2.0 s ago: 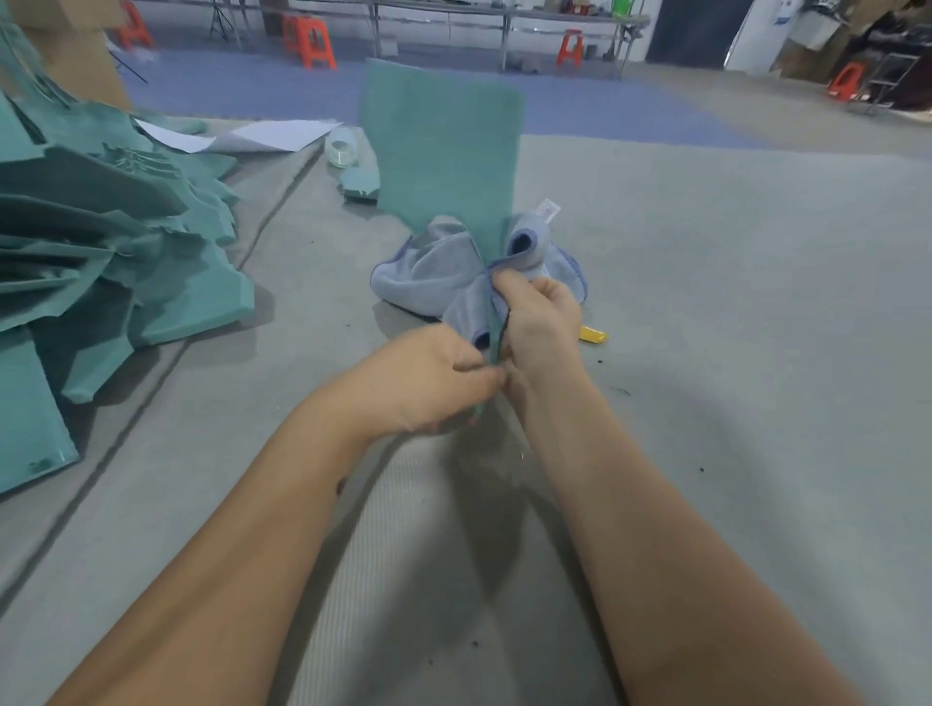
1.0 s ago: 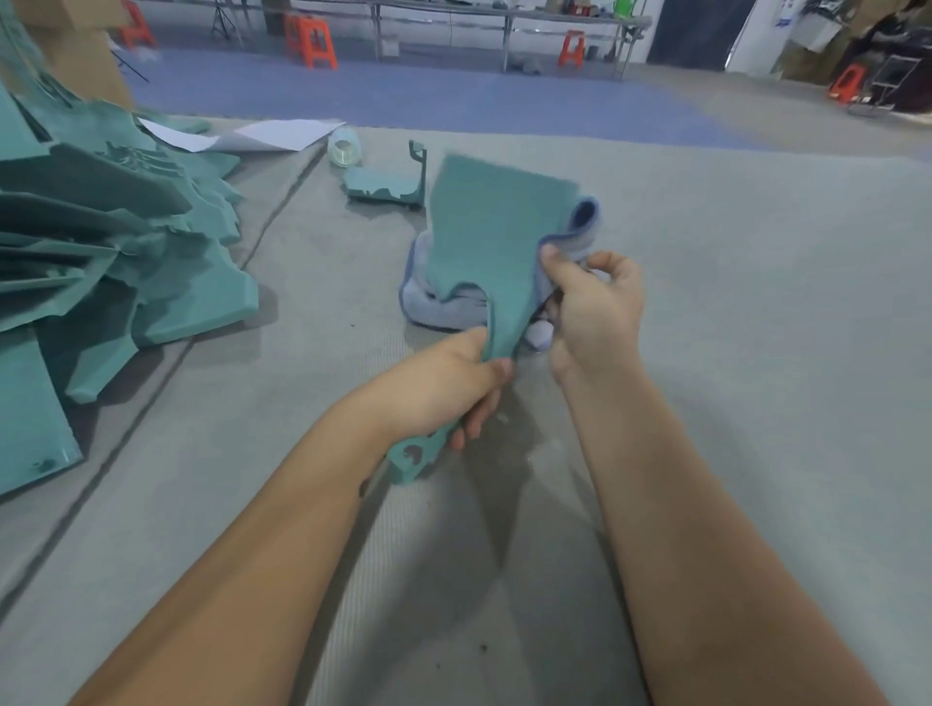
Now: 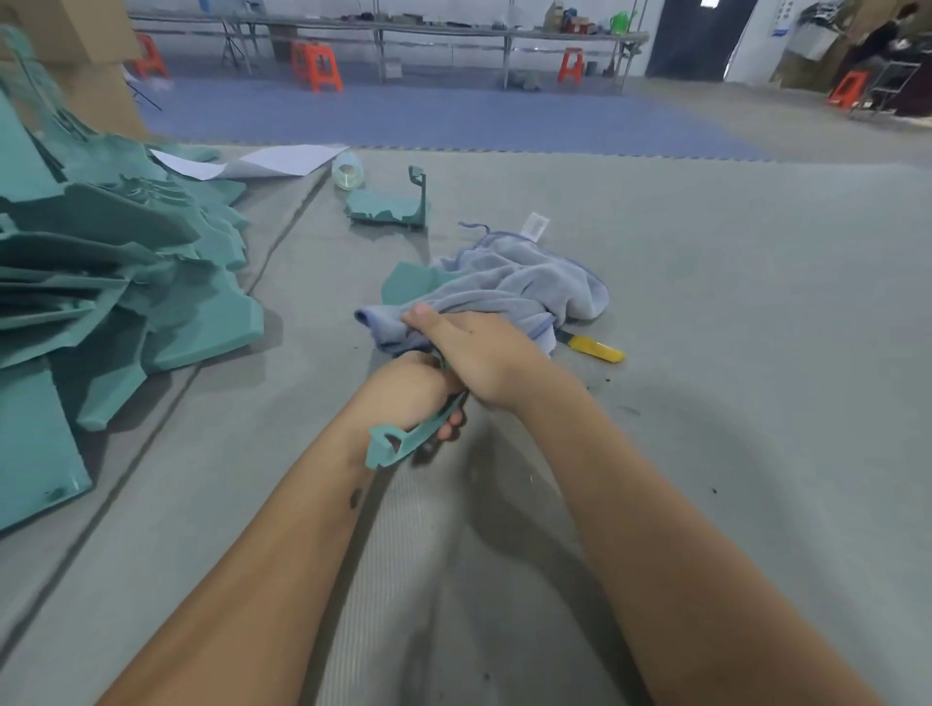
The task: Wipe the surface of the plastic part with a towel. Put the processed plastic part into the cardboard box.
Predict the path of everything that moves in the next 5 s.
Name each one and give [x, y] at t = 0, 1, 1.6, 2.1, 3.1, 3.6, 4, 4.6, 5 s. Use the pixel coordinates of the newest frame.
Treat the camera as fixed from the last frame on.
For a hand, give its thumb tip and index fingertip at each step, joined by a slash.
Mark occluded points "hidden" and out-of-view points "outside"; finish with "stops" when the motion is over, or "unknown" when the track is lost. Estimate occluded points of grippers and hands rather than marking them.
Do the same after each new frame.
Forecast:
teal plastic part: [418, 285] [407, 329] [372, 266] [483, 266] [438, 254] [340, 258] [271, 217] [434, 223] [700, 263]
blue-grey towel: [502, 288] [513, 275] [504, 288] [598, 305] [563, 290] [478, 314] [476, 289] [466, 293] [466, 293]
left hand: [455, 368]/[456, 413] [437, 390]/[448, 402] [400, 315]/[401, 338] [455, 364]/[458, 390] [436, 333]/[443, 369] [378, 313]/[397, 341] [346, 283]/[373, 321] [448, 321]/[458, 353] [652, 355]/[652, 401]
right hand: [415, 302]/[407, 335] [416, 285]/[421, 310] [516, 267]/[512, 238] [546, 253]/[501, 230] [495, 253]/[415, 290] [484, 307]/[533, 269] [481, 289]/[510, 285] [469, 280]/[455, 298] [669, 306]/[656, 304]

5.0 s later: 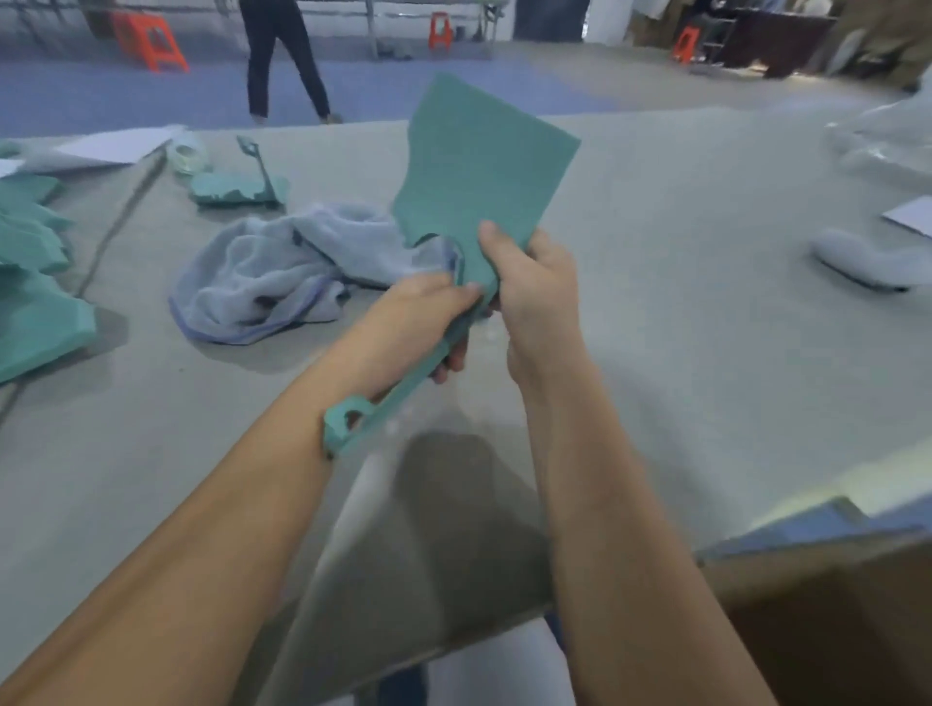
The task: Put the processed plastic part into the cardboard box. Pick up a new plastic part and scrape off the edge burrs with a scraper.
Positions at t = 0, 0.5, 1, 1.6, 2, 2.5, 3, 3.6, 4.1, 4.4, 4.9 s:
teal plastic part: [484, 189] outside outside hidden hidden hidden hidden hidden hidden hidden hidden
blue-grey towel: [299, 265] [299, 265] [299, 265] [299, 265] [299, 265] [299, 265] [299, 265] [299, 265] [299, 265] [307, 229] [409, 189]
teal plastic part: [237, 188] [237, 188] [237, 188] [237, 188] [237, 188] [237, 188] [237, 188] [220, 183] [169, 189] [156, 175] [218, 164]
yellow-handled scraper: [463, 299] [463, 299] [463, 299] [463, 299] [463, 299] [463, 299] [463, 299] [463, 299] [463, 299] [463, 299] [445, 290]
left hand: [475, 281]/[478, 320] outside outside [652, 389]/[688, 373] [276, 341]/[291, 343] [299, 297]/[303, 299] [292, 160]/[303, 137] [226, 255]/[217, 259] [242, 288]/[262, 318] [241, 275]/[257, 305] [278, 279]/[274, 312]
right hand: [483, 236]/[470, 236] outside outside [695, 264]/[688, 265] [302, 308]/[302, 327] [370, 299]/[369, 281] [359, 318]/[364, 313] [357, 315]/[359, 296] [341, 302]/[322, 281] [280, 294]/[293, 228] [375, 232]/[398, 176]

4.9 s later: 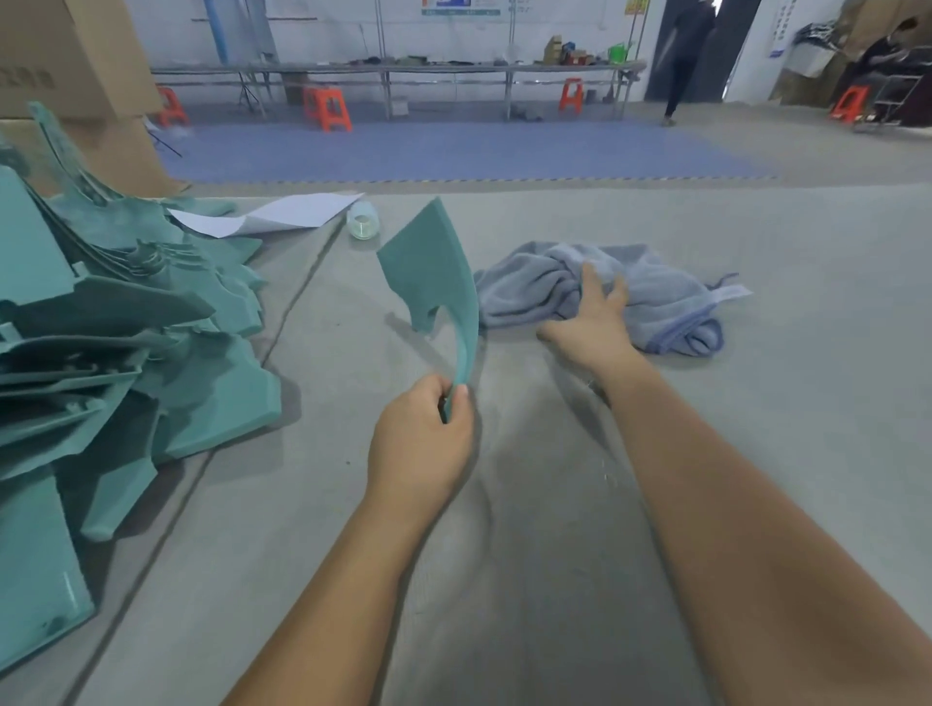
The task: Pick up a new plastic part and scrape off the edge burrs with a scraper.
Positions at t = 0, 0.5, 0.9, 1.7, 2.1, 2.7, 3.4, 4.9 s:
blue-grey towel: [604, 294] [657, 344] stops
teal plastic part: [434, 274] [440, 288] [457, 298] [441, 304] [486, 302] [490, 301] [499, 306] [507, 329]
yellow-handled scraper: [632, 417] [616, 402] [620, 413] [527, 407] [511, 425] [497, 421] [491, 423] [522, 381]
left hand: [454, 379]/[444, 413] [452, 391]/[458, 412] [452, 411]/[458, 433] [434, 392]/[463, 418] [450, 399]/[476, 434] [443, 403]/[460, 439] [444, 417]/[458, 455] [437, 449]/[402, 452]
right hand: [545, 325]/[576, 267] [614, 400]/[653, 401] [622, 415]/[638, 407] [520, 381]/[509, 412] [503, 403]/[507, 439] [502, 399]/[508, 437] [494, 401]/[505, 439] [524, 350]/[532, 395]

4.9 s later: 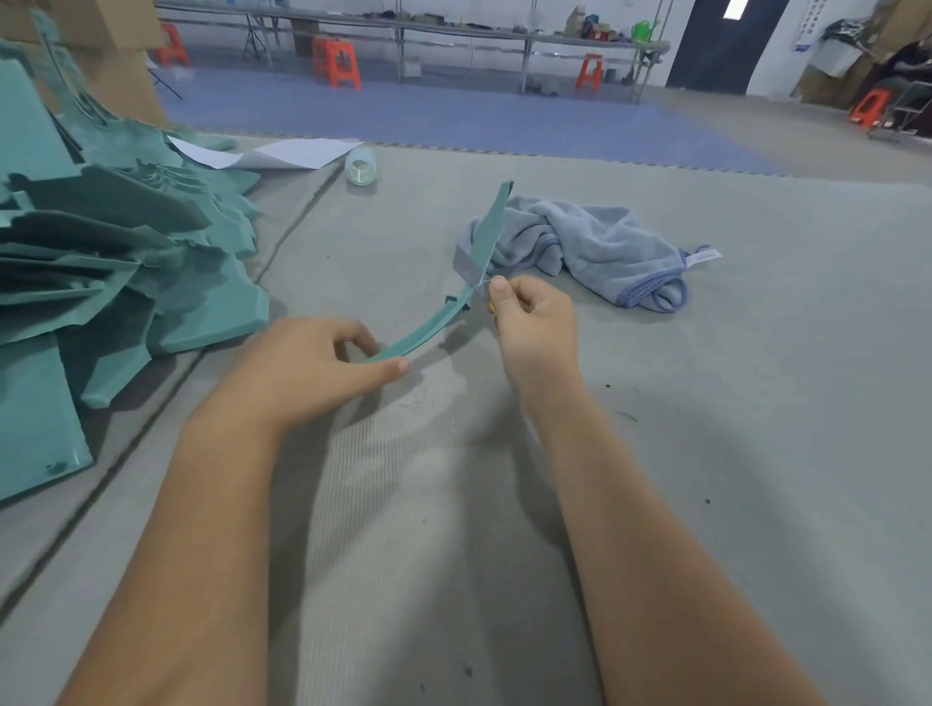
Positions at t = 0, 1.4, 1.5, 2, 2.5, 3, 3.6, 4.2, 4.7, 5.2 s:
teal plastic part: [481, 255] [470, 263] [466, 260] [464, 279] [461, 281] [457, 279] [455, 275] [456, 271] [458, 273] [461, 278]
yellow-handled scraper: [488, 298] [464, 279] [442, 301] [530, 266] [483, 257] [480, 256] [483, 216] [508, 223] [483, 202] [487, 216]
left hand: [408, 355]/[378, 360] [422, 311]/[415, 323] [418, 310]/[411, 332] [417, 321]/[405, 348] [419, 324]/[408, 357] [415, 319]/[397, 359] stops
right hand: [496, 279]/[500, 321] [480, 276]/[480, 312] [457, 292]/[468, 329] [539, 249]/[531, 285] [498, 255]/[495, 281] [492, 250]/[489, 277] [499, 214]/[498, 244] [504, 210]/[476, 248] [492, 202]/[475, 218] [497, 215]/[489, 233]

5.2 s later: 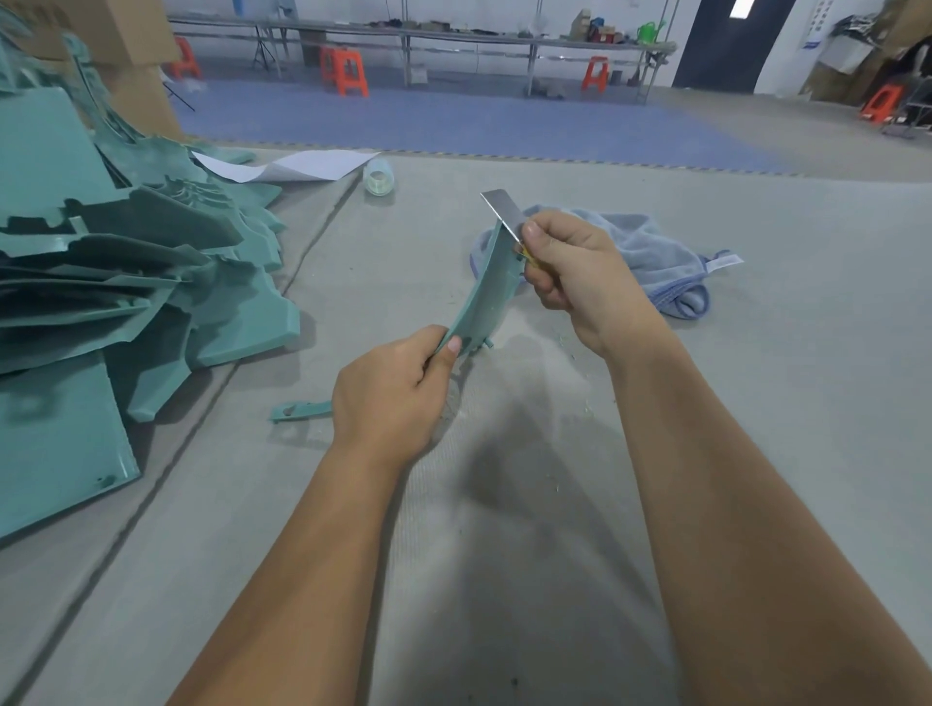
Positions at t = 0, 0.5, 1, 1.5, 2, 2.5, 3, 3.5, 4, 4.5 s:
teal plastic part: [491, 291] [479, 296] [487, 291] [487, 293] [488, 293] [481, 295] [485, 294] [484, 282] [507, 318] [527, 306]
yellow-handled scraper: [515, 230] [496, 262] [510, 221] [512, 221] [513, 226] [501, 252] [522, 276] [483, 298] [498, 276] [545, 220]
right hand: [524, 229]/[518, 246] [504, 262]/[501, 285] [520, 219]/[510, 239] [526, 225]/[515, 243] [525, 228]/[509, 248] [511, 253]/[487, 264] [527, 267]/[505, 290] [490, 297]/[494, 318] [510, 269]/[511, 296] [562, 215]/[572, 247]

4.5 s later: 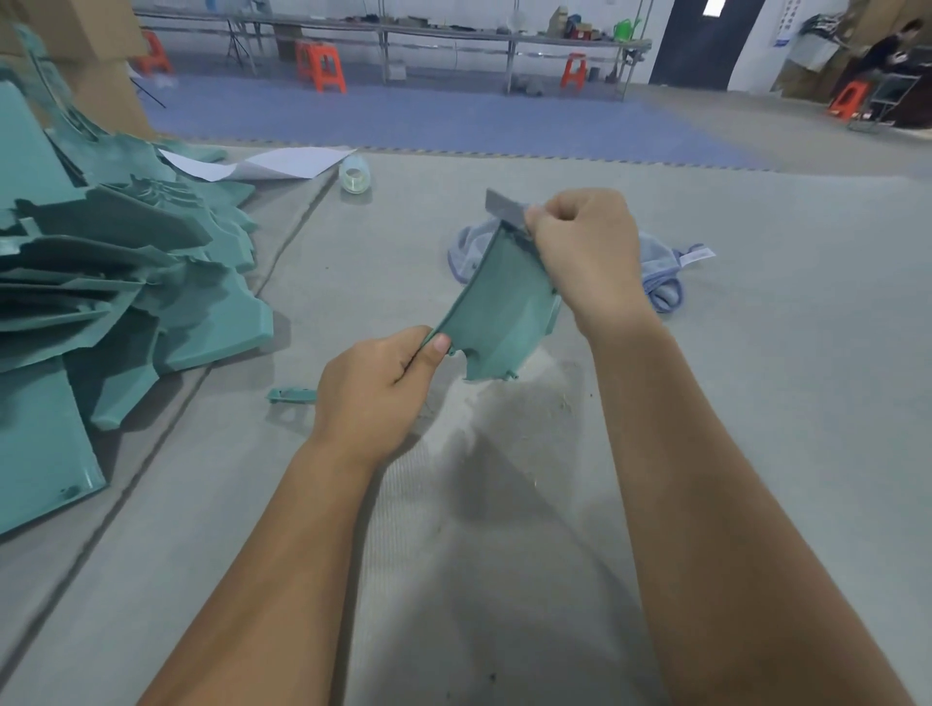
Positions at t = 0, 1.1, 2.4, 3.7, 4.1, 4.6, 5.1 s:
teal plastic part: [502, 303] [495, 313] [467, 289] [463, 291] [457, 293] [463, 287] [459, 262]
yellow-handled scraper: [518, 217] [503, 240] [487, 243] [497, 240] [458, 269] [494, 243] [429, 305]
left hand: [436, 334]/[407, 369] [438, 337]/[408, 384] [427, 332]/[420, 361] [421, 334]/[410, 363] [418, 332]/[406, 364] stops
right hand: [535, 212]/[545, 243] [515, 237]/[533, 284] [501, 233]/[513, 277] [511, 232]/[510, 265] [468, 258]/[475, 293] [507, 232]/[510, 264] [436, 289]/[451, 322]

